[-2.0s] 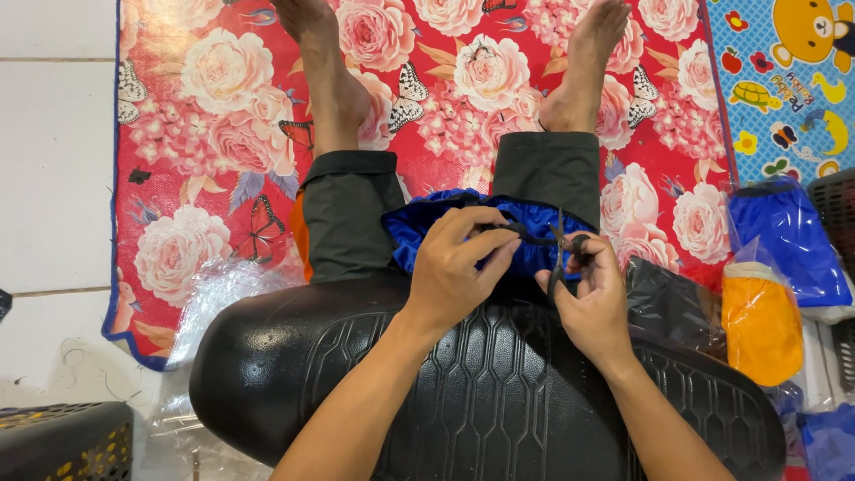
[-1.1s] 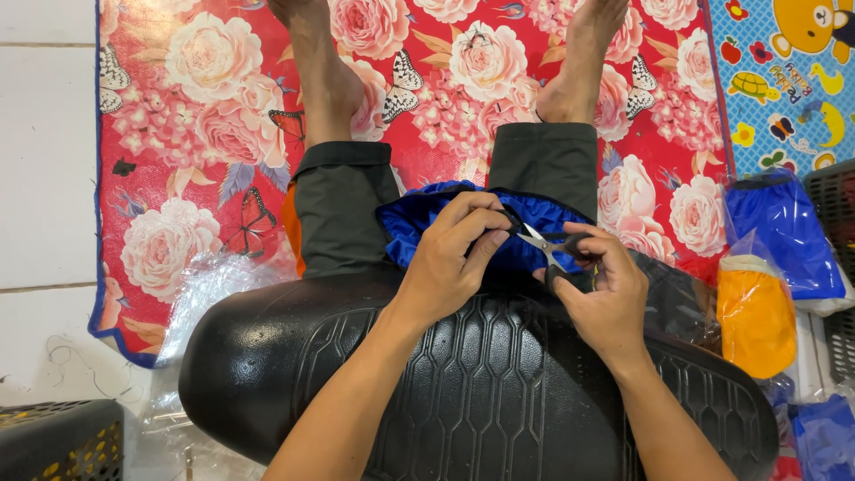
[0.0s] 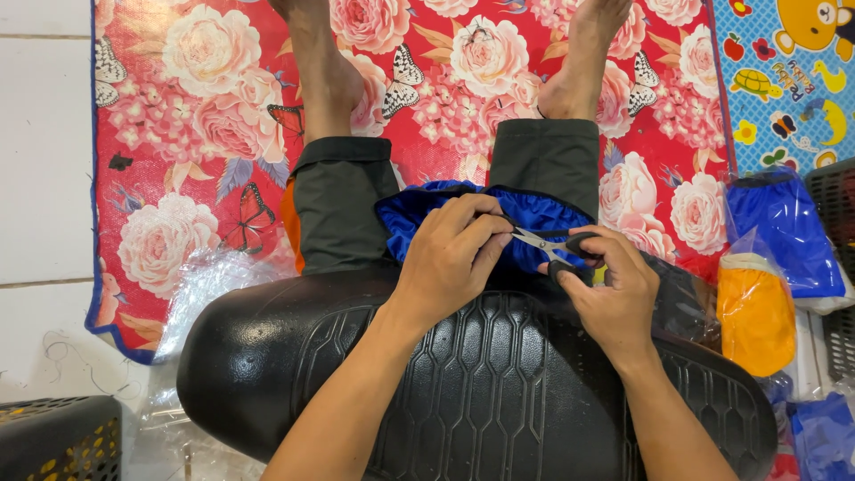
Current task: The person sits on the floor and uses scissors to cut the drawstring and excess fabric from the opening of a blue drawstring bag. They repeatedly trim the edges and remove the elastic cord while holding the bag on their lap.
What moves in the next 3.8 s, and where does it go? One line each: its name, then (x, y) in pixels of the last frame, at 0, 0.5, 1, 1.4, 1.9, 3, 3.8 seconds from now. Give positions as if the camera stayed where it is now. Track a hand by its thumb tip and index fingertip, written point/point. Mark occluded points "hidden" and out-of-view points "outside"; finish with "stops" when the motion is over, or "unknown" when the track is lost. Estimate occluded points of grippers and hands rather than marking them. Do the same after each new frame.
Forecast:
blue fabric bag with black trim: (486, 227) (485, 226) (482, 227) (484, 226) (482, 224) (500, 211) (498, 212)
black-handled scissors: (552, 249) (551, 250) (552, 253) (572, 247) (551, 249) stops
left hand: (508, 225)/(508, 230) (506, 230)/(509, 234) (503, 236)/(505, 238) (502, 231)/(508, 235) (502, 229)/(507, 231) (508, 210)/(510, 221) (503, 180)/(504, 212)
right hand: (556, 259)/(576, 245) (558, 262)/(574, 247) (560, 259)/(577, 251) (553, 257)/(589, 251) (538, 266)/(576, 257) (547, 278)/(570, 268) (547, 277)/(566, 264)

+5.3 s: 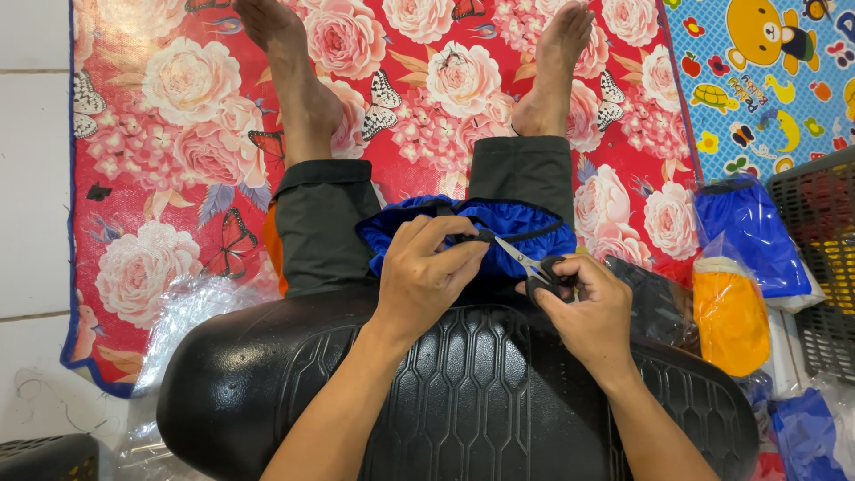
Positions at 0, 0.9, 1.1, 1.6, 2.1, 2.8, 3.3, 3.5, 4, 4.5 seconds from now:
blue fabric bag with black trim: (468, 235) (466, 235) (465, 235) (467, 235) (466, 236) (460, 229) (452, 218) (455, 220) (455, 223) (467, 224)
black-handled scissors: (530, 267) (529, 268) (526, 268) (533, 265) (530, 267) (527, 270) (529, 269) (539, 270) (593, 230) (571, 253)
left hand: (481, 228)/(490, 241) (477, 248)/(476, 252) (472, 219)/(478, 239) (477, 217)/(484, 243) (484, 226)/(482, 245) (479, 250)/(480, 251) (481, 248)/(480, 252) (484, 213)/(475, 250) (461, 217)/(462, 214) (455, 217)/(454, 208)
right hand: (534, 288)/(551, 275) (529, 290)/(545, 276) (529, 289)/(544, 277) (533, 284)/(551, 272) (517, 287)/(552, 276) (520, 292)/(544, 285) (522, 293)/(545, 289) (521, 287)/(552, 285) (581, 246)/(604, 239) (555, 267)/(573, 268)

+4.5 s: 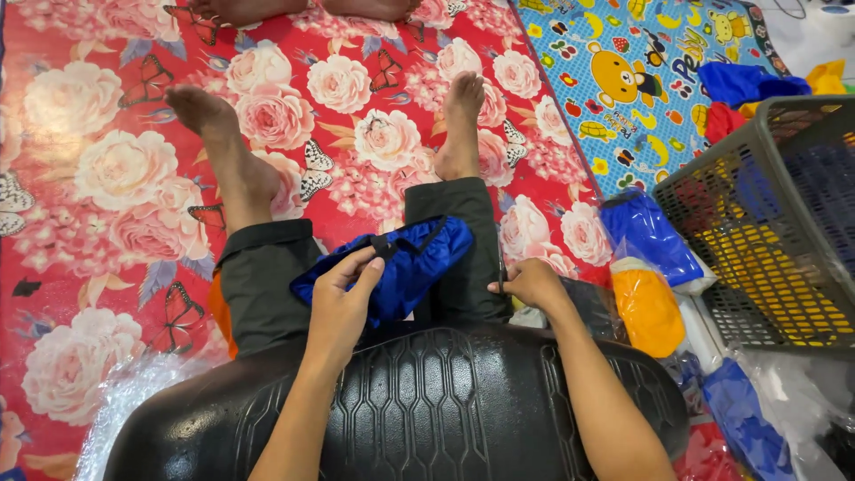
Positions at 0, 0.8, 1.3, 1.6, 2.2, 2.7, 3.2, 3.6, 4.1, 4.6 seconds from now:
blue fabric bag with black trim: (394, 267) (372, 240) (353, 254) (367, 262) (373, 275) (389, 281) (384, 291) (395, 289) (371, 288) (374, 291)
black-handled scissors: (502, 277) (491, 298) (489, 307) (489, 307) (489, 307) (489, 307) (489, 307) (489, 307) (489, 307) hidden
left hand: (381, 262)/(381, 254) (350, 250)/(334, 219) (392, 257)/(384, 220) (392, 251)/(378, 213) (403, 307)/(408, 287) (366, 297)/(375, 277) (381, 307)/(391, 307) (364, 305)/(374, 320) (388, 317)/(395, 318) (363, 298)/(365, 281)
right hand: (494, 292)/(511, 290) (511, 319)/(506, 308) unknown

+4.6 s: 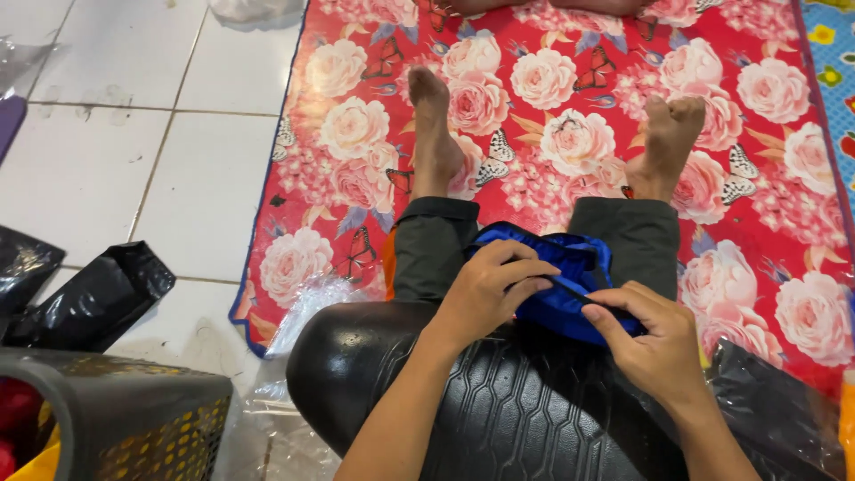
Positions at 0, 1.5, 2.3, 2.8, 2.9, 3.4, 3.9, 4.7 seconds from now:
blue fabric bag with black trim: (558, 283) (555, 280) (549, 281) (555, 290) (553, 285) (558, 282) (580, 283) (585, 288)
left hand: (546, 285)/(553, 270) (543, 286)/(544, 273) (544, 292)/(547, 284) (547, 293)/(553, 282) (547, 289)/(555, 274) (545, 288)/(545, 281) (539, 273)/(539, 283) (539, 291)/(517, 285)
right hand: (588, 313)/(590, 304) (600, 296)/(584, 283) (579, 305)/(579, 289) (602, 300)/(600, 311) (592, 299)/(598, 309) (617, 283)/(609, 296) (643, 274)/(632, 291) (632, 264)/(624, 288)

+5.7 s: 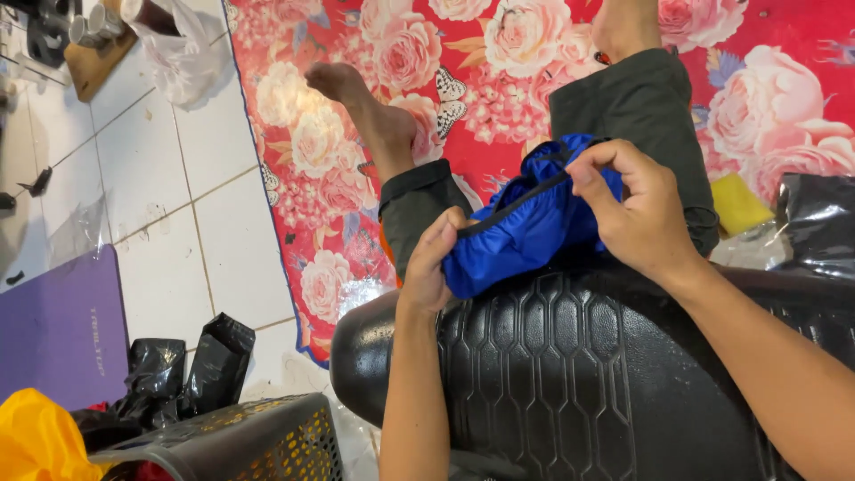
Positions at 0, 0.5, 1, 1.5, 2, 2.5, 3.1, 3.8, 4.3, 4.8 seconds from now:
blue fabric bag with black trim: (528, 220) (529, 201) (539, 205) (535, 202) (531, 215) (528, 220) (500, 226) (540, 231) (544, 244) (538, 237)
left hand: (451, 221)/(453, 237) (498, 234)/(498, 241) (473, 214)/(465, 213) (508, 229)/(505, 235) (441, 216)/(444, 223) (428, 222)/(441, 233) (475, 227)/(490, 202) (485, 228)/(490, 230) (504, 243)/(498, 225) (505, 249)/(503, 232)
right hand: (574, 166)/(570, 179) (529, 228)/(537, 229) (587, 188)/(601, 194) (538, 212)/(546, 232) (634, 168)/(622, 195) (677, 116)/(657, 145) (507, 243)/(501, 202) (546, 235)/(526, 234) (562, 233)/(546, 219) (549, 236)/(540, 224)

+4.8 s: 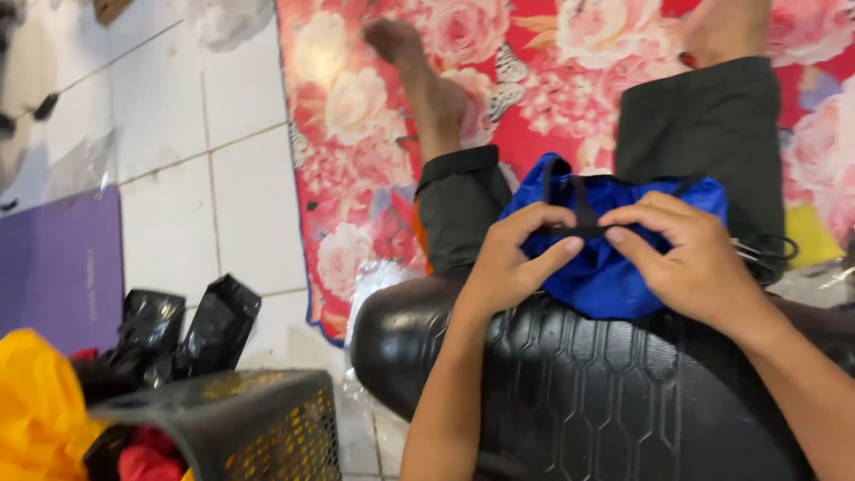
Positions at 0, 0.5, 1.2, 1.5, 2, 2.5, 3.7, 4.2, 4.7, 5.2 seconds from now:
blue fabric bag with black trim: (608, 238) (624, 226) (624, 216) (603, 208) (599, 222) (590, 209) (586, 226) stops
black-handled scissors: (755, 254) (755, 254) (723, 248) (713, 248) (735, 166) (629, 214) (602, 221) (602, 219) (602, 220) (697, 140)
left hand: (572, 247)/(571, 228) (567, 243)/(569, 224) (539, 222)/(532, 214) (536, 222)/(525, 209) (547, 226)/(529, 213) (543, 215)/(537, 194) (549, 223)/(553, 202) (549, 219)/(553, 206) (551, 217)/(555, 205) (526, 208)/(528, 186)
right hand: (618, 239)/(609, 224) (620, 231)/(617, 202) (755, 279)/(765, 253) (748, 278)/(760, 259) (763, 205)/(761, 179) (657, 238)/(658, 197) (642, 252)/(643, 206) (638, 247)/(637, 209) (635, 248)/(636, 212) (704, 178)/(726, 152)

